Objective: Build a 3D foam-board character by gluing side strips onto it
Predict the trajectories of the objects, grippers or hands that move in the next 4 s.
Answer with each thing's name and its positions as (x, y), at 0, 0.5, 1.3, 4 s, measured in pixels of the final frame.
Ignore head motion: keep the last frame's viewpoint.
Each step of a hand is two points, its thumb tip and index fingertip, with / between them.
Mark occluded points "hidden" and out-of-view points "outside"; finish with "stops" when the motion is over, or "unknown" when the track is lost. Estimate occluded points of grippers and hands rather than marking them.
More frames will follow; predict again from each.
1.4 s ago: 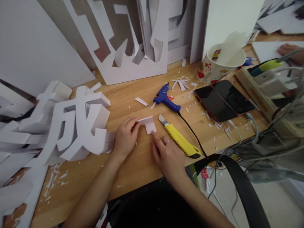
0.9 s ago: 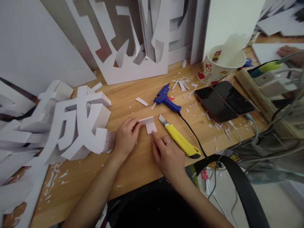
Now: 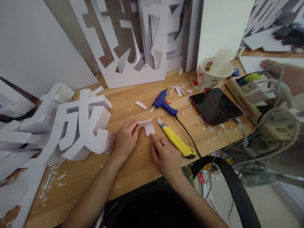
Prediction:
white foam-board strip: (145, 123) (151, 186) hidden (133, 125)
blue hot glue gun: (163, 103) (163, 103) (163, 103) (246, 217)
left hand: (140, 125)/(142, 124) (140, 178)/(139, 192) unknown
right hand: (153, 143)/(151, 134) (161, 182)/(157, 193) unknown

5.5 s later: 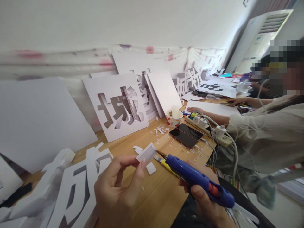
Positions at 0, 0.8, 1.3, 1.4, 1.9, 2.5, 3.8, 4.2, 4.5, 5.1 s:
blue hot glue gun: hidden (199, 178) (202, 178) (202, 178) (200, 181) (183, 167) (169, 146) (172, 148) stops
left hand: (141, 161)/(136, 163) (141, 155)/(138, 151) (143, 156)/(140, 151) (142, 155)/(139, 150) (138, 153)/(134, 148) (136, 152)/(131, 147) (142, 148)/(143, 148) (146, 156)/(150, 154) stops

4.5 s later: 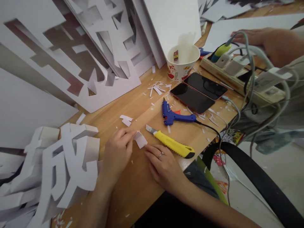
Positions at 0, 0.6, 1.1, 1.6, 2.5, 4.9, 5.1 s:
left hand: (133, 134)/(138, 132) (132, 135)/(137, 131) (133, 134)/(137, 133) (133, 135)/(137, 134) (132, 141)/(135, 137) unknown

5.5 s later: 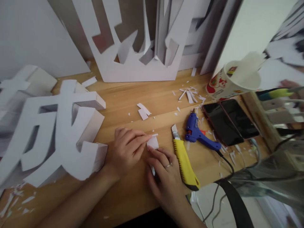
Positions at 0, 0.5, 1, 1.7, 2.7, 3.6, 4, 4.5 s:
left hand: (145, 140)/(151, 139) (145, 141)/(150, 142) (142, 140)/(150, 141) (140, 141)/(152, 137) (137, 140)/(154, 139) (145, 139)/(151, 139) (146, 139)/(150, 135) (146, 137)/(150, 136)

